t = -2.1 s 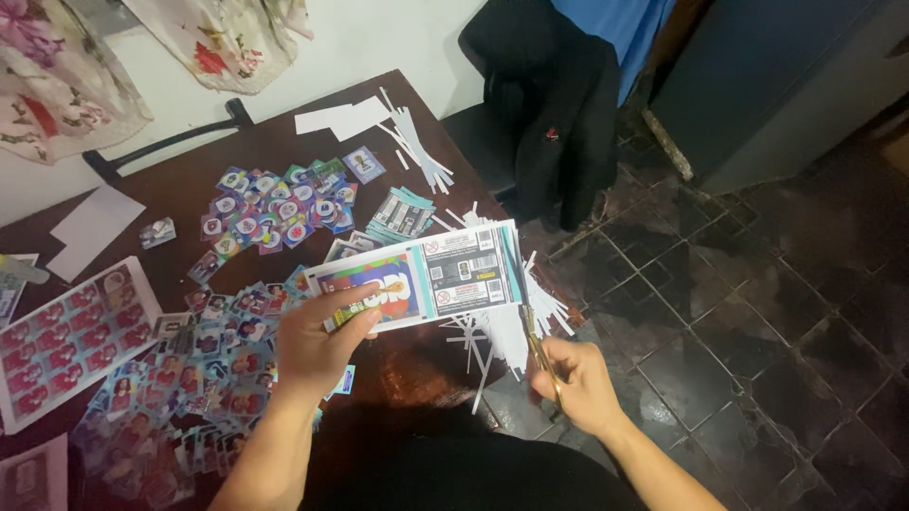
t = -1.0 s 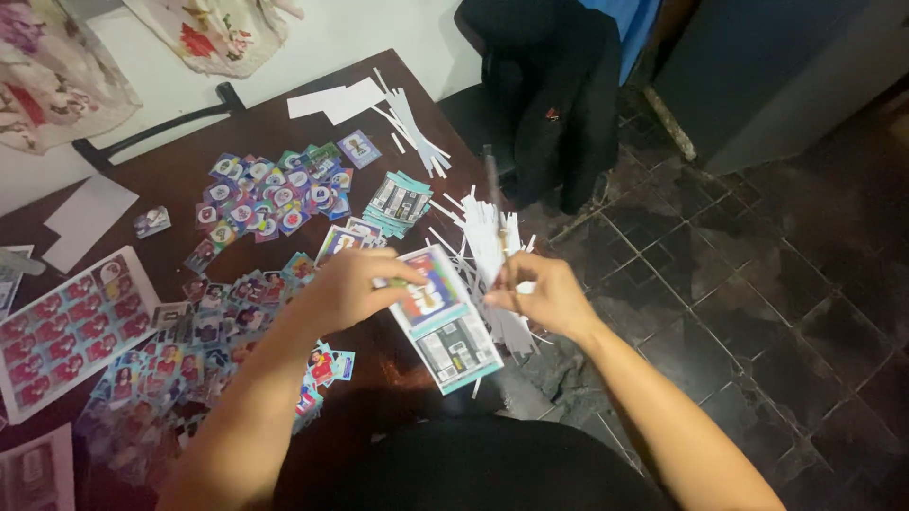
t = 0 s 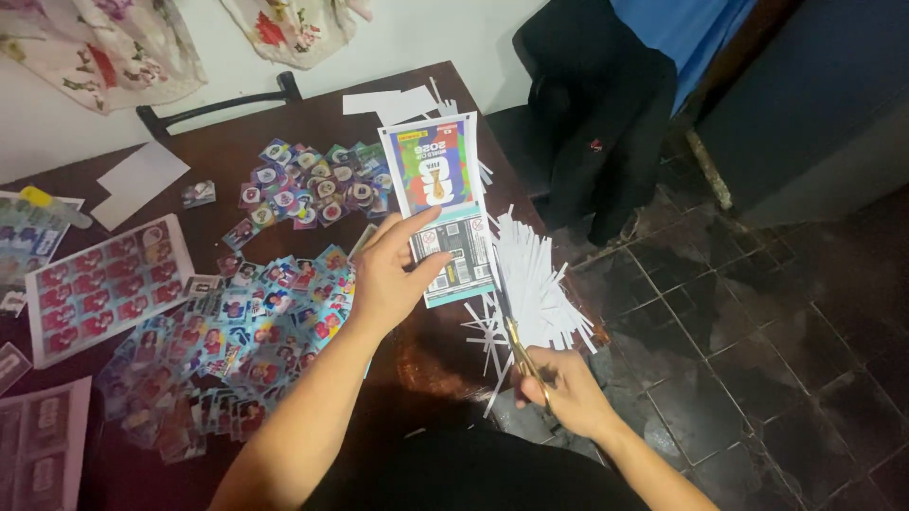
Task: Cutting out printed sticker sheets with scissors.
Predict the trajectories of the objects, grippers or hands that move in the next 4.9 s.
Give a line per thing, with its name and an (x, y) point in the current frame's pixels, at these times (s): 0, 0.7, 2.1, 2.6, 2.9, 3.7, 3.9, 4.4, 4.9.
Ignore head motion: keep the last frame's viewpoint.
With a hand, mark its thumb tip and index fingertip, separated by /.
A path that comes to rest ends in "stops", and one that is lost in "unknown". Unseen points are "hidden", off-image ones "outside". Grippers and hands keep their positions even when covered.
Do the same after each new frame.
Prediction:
printed sticker-pack wrapper sheet: (442, 213) (442, 215) (445, 213) (451, 221) (466, 245) (465, 261) (470, 275) (481, 301) (483, 302)
left hand: (445, 257)/(436, 211) (447, 262)/(440, 214) (452, 262)/(443, 213) (455, 272)/(449, 222) (468, 291)/(462, 243) (457, 275)/(449, 222) (458, 284)/(454, 233) (471, 308)/(469, 254) (473, 311)/(471, 255)

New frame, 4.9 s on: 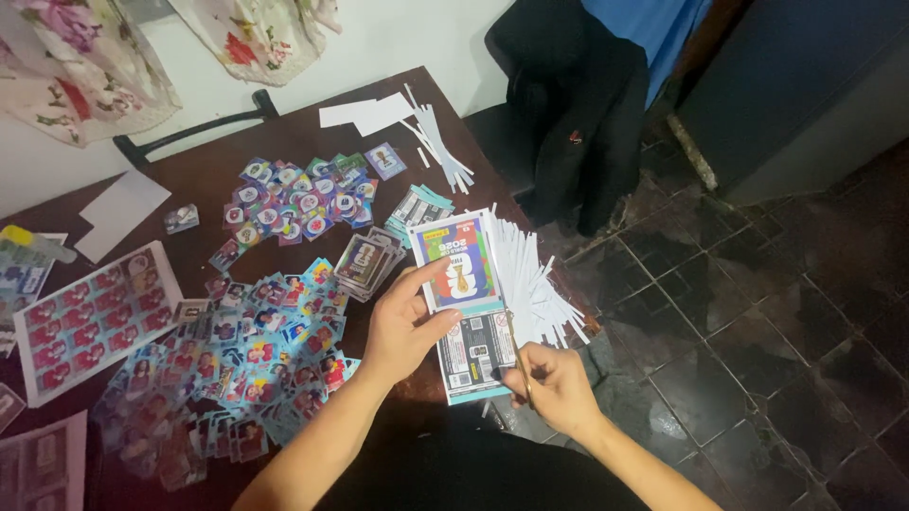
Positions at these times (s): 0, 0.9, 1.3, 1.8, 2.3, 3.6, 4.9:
gold-handled scissors: (513, 338) (511, 323) (513, 271) (533, 248) (510, 336) stops
printed sticker-pack wrapper sheet: (466, 308) (454, 326) (440, 343) (419, 295) (394, 282) (398, 284) (413, 292)
left hand: (457, 317)/(451, 262) (446, 326)/(454, 291) (426, 338)/(452, 318) (485, 337)/(483, 298) (466, 281)/(457, 257) (470, 286)/(462, 262) (484, 301)/(478, 277)
right hand: (505, 372)/(518, 384) (506, 346)/(512, 359) (507, 315)/(515, 316) (504, 294)/(507, 294) (509, 382)/(514, 379) (503, 381)/(512, 382) (508, 374)/(512, 381)

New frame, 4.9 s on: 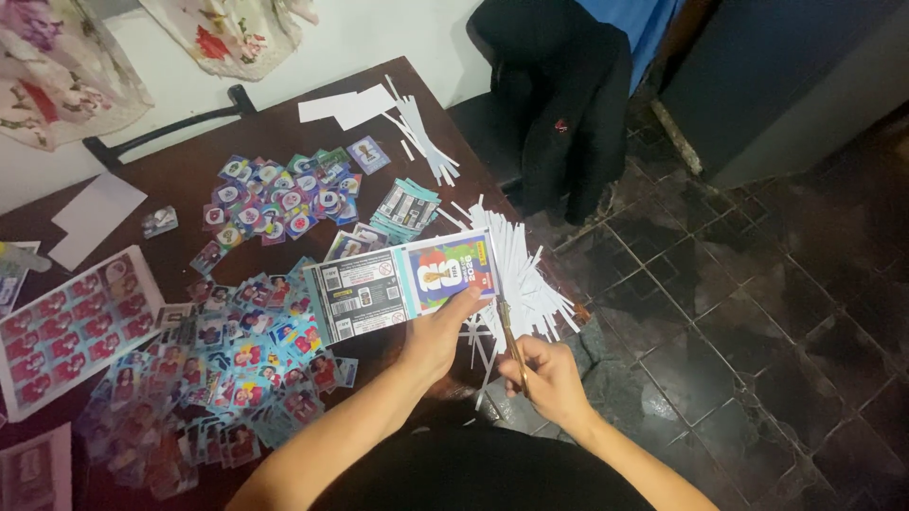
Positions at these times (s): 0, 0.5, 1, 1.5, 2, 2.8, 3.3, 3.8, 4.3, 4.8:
gold-handled scissors: (507, 324) (539, 285) (521, 258) (512, 335) (507, 339) (509, 339) (509, 335) stops
printed sticker-pack wrapper sheet: (402, 285) (415, 263) (465, 273) (422, 213) (436, 213) (431, 214) (427, 213) (446, 238) (455, 246) (463, 257)
left hand: (474, 291)/(467, 267) (461, 300)/(456, 266) (447, 306)/(417, 260) (427, 265)/(415, 217) (441, 266)/(428, 216) (439, 269)/(427, 218) (437, 267)/(422, 215) (448, 289)/(433, 237) (455, 297)/(444, 243) (459, 308)/(451, 254)
right hand: (501, 363)/(506, 370) (523, 325)/(530, 328) (494, 300)/(496, 302) (517, 381)/(515, 380) (516, 389)/(512, 390) (516, 394)/(518, 394) (511, 385)/(522, 396) (518, 383)/(515, 384) (508, 372)/(515, 380) (510, 370)/(519, 375)

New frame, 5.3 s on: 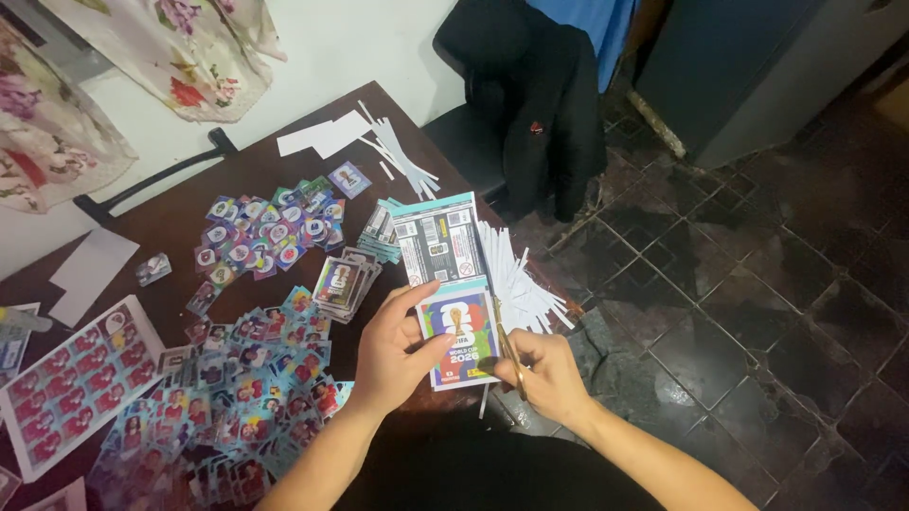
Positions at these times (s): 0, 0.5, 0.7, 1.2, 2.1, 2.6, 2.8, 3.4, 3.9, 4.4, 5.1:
gold-handled scissors: (501, 335) (502, 335) (507, 335) (508, 335) (535, 339) (505, 366) (501, 368) (500, 374) stops
printed sticker-pack wrapper sheet: (449, 290) (451, 290) (459, 300) (462, 301) (425, 288) (435, 309) (441, 312) (441, 315) (439, 317) (438, 320) (444, 329)
left hand: (449, 338)/(439, 286) (451, 340)/(440, 287) (456, 349)/(447, 297) (458, 351)/(448, 298) (413, 319)/(414, 285) (414, 334)/(437, 282) (416, 337)/(439, 288) (415, 341)/(439, 290) (414, 343)/(438, 291) (414, 344)/(439, 293) (420, 346)/(450, 301)
right hand: (493, 366)/(505, 365) (490, 364)/(496, 368) (490, 360)/(501, 365) (493, 360)/(503, 362) (536, 387)/(551, 381) (528, 424)/(546, 412) (524, 425)/(543, 413) (521, 429)/(541, 420) (520, 424)/(553, 417) (516, 428)/(555, 413) (507, 424)/(544, 413)

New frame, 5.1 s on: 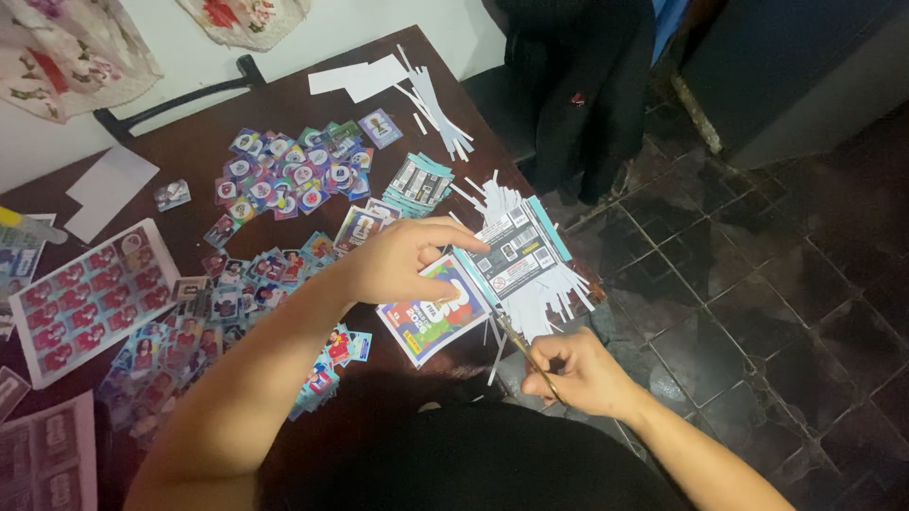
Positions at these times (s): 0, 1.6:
printed sticker-pack wrapper sheet: (474, 281) (366, 248)
left hand: (449, 295)/(484, 254) (357, 243)/(357, 218)

